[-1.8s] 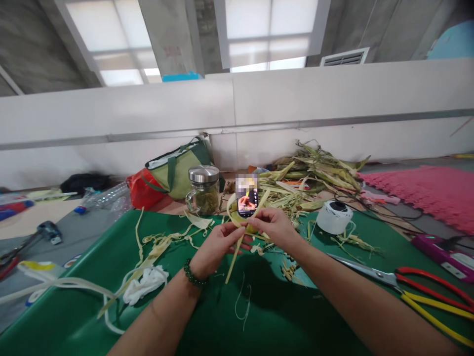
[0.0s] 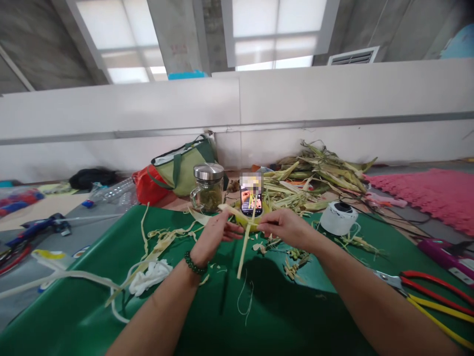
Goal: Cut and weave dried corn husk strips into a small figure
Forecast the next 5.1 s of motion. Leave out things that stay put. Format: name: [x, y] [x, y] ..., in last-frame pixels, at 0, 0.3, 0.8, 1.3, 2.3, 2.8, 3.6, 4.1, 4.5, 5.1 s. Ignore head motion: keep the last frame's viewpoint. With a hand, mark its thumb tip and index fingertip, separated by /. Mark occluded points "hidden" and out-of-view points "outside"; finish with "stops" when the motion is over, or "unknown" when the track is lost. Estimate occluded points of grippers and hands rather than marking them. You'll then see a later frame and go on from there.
partly woven corn husk strips: [249, 224] [247, 224] [247, 227] [248, 223] [239, 226] [243, 226] [246, 224] [243, 224] [241, 229] [247, 229]
left hand: [233, 206]/[240, 217] [249, 222]/[246, 218] [251, 235]/[253, 237] [247, 223]/[250, 224] [247, 215]/[252, 228] [250, 220]/[255, 221] [253, 222]/[258, 215] [251, 222]/[253, 218] [252, 227]/[255, 224] [252, 230]/[257, 228]
right hand: [255, 227]/[259, 237] [254, 225]/[256, 233] [254, 226]/[255, 233] [250, 225]/[249, 229] [249, 237]/[246, 240] [248, 229]/[246, 229] [251, 226]/[250, 228] [252, 227]/[250, 231] [241, 244]/[236, 246] [249, 228]/[252, 236]

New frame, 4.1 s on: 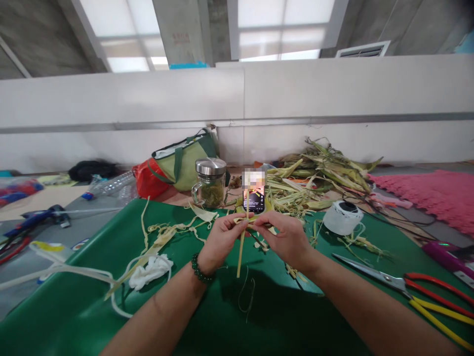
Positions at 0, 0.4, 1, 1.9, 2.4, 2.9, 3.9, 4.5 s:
partly woven corn husk strips: [247, 222] [244, 226] [250, 227] [239, 219] [251, 223] [251, 227] [245, 234] [250, 230]
left hand: [255, 220]/[257, 216] [256, 225]/[258, 221] [256, 228]/[261, 226] [248, 216]/[246, 218] [256, 227]/[255, 227] [260, 230]/[252, 234] [255, 236]/[254, 239] [258, 237]/[258, 239]
right hand: [255, 224]/[254, 228] [244, 242]/[238, 243] [252, 225]/[255, 234] [250, 232]/[262, 236] [259, 218]/[262, 222] [255, 216]/[255, 216] [250, 243]/[247, 246] [252, 234]/[252, 239]

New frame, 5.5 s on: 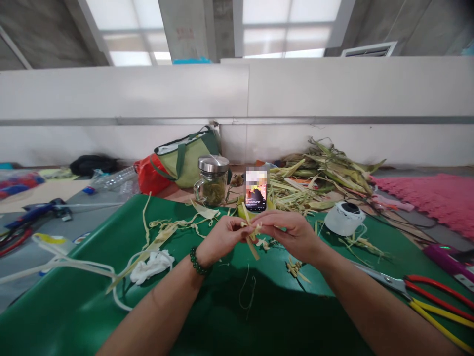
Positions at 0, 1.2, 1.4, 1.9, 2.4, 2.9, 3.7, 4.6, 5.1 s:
partly woven corn husk strips: [251, 229] [251, 225] [251, 227] [253, 229] [252, 234] [259, 240] [248, 219] [253, 222] [253, 221]
left hand: [260, 232]/[256, 240] [252, 233]/[249, 229] [253, 233]/[250, 230] [252, 237]/[254, 233] [261, 246]/[261, 239] [271, 243]/[267, 245] [255, 215]/[247, 222] [263, 224]/[257, 230] [258, 218]/[253, 218]
right hand: [258, 229]/[251, 233] [256, 227]/[252, 221] [258, 226]/[251, 228] [258, 231]/[251, 235] [261, 235]/[263, 242] [278, 204]/[272, 205] [264, 211]/[264, 217] [260, 215]/[260, 217] [254, 221]/[265, 226]

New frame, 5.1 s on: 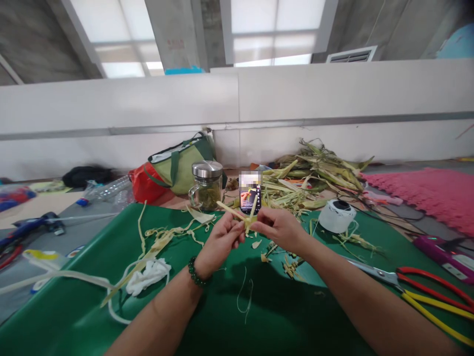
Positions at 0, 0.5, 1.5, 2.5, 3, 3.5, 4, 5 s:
partly woven corn husk strips: [247, 223] [246, 225] [246, 232] [255, 239] [248, 235] [243, 226] [251, 234] [249, 232]
left hand: [251, 220]/[247, 221] [249, 223]/[248, 221] [252, 222]/[242, 247] [261, 230]/[256, 247] [257, 223]/[254, 244] [244, 215]/[236, 239] [251, 223]/[246, 236] [250, 225]/[247, 227]
right hand: [248, 224]/[260, 228] [245, 229]/[260, 235] [254, 216]/[255, 220] [263, 207]/[262, 214] [250, 221]/[256, 230] [254, 224]/[261, 228] [251, 242]/[256, 240] [252, 243]/[257, 242]

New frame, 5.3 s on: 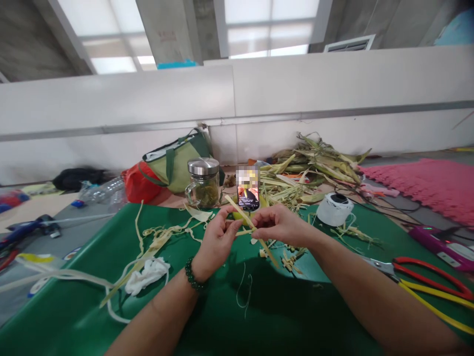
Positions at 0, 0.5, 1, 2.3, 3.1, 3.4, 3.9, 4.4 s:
partly woven corn husk strips: [252, 228] [249, 228] [247, 236] [240, 223] stops
left hand: [244, 218]/[243, 215] [250, 224]/[250, 239] [254, 234]/[254, 237] [242, 212]/[249, 219] [247, 218]/[242, 220] [244, 215]/[240, 216] [248, 216]/[250, 227] [249, 225]/[252, 218]
right hand: [251, 237]/[255, 235] [253, 233]/[257, 228] [258, 229]/[263, 228] [255, 210]/[265, 226] [248, 223]/[254, 229] [263, 198]/[264, 204] [245, 233]/[240, 236] [247, 224]/[242, 226]

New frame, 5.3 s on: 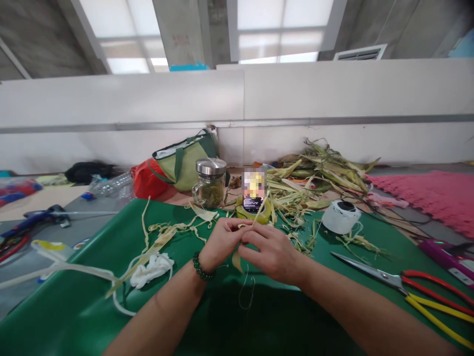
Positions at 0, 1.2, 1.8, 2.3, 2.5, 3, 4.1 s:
left hand: [258, 229]/[260, 226] [257, 225]/[253, 224] [259, 229]/[256, 232] [253, 233]/[247, 236] [257, 236]/[251, 240] [262, 242]/[258, 248] [256, 226]/[251, 232]
right hand: [243, 248]/[243, 255] [246, 239]/[253, 246] [260, 215]/[265, 231] [259, 240]/[247, 239] [253, 242]/[246, 245] [254, 233]/[260, 238] [260, 216]/[252, 219]

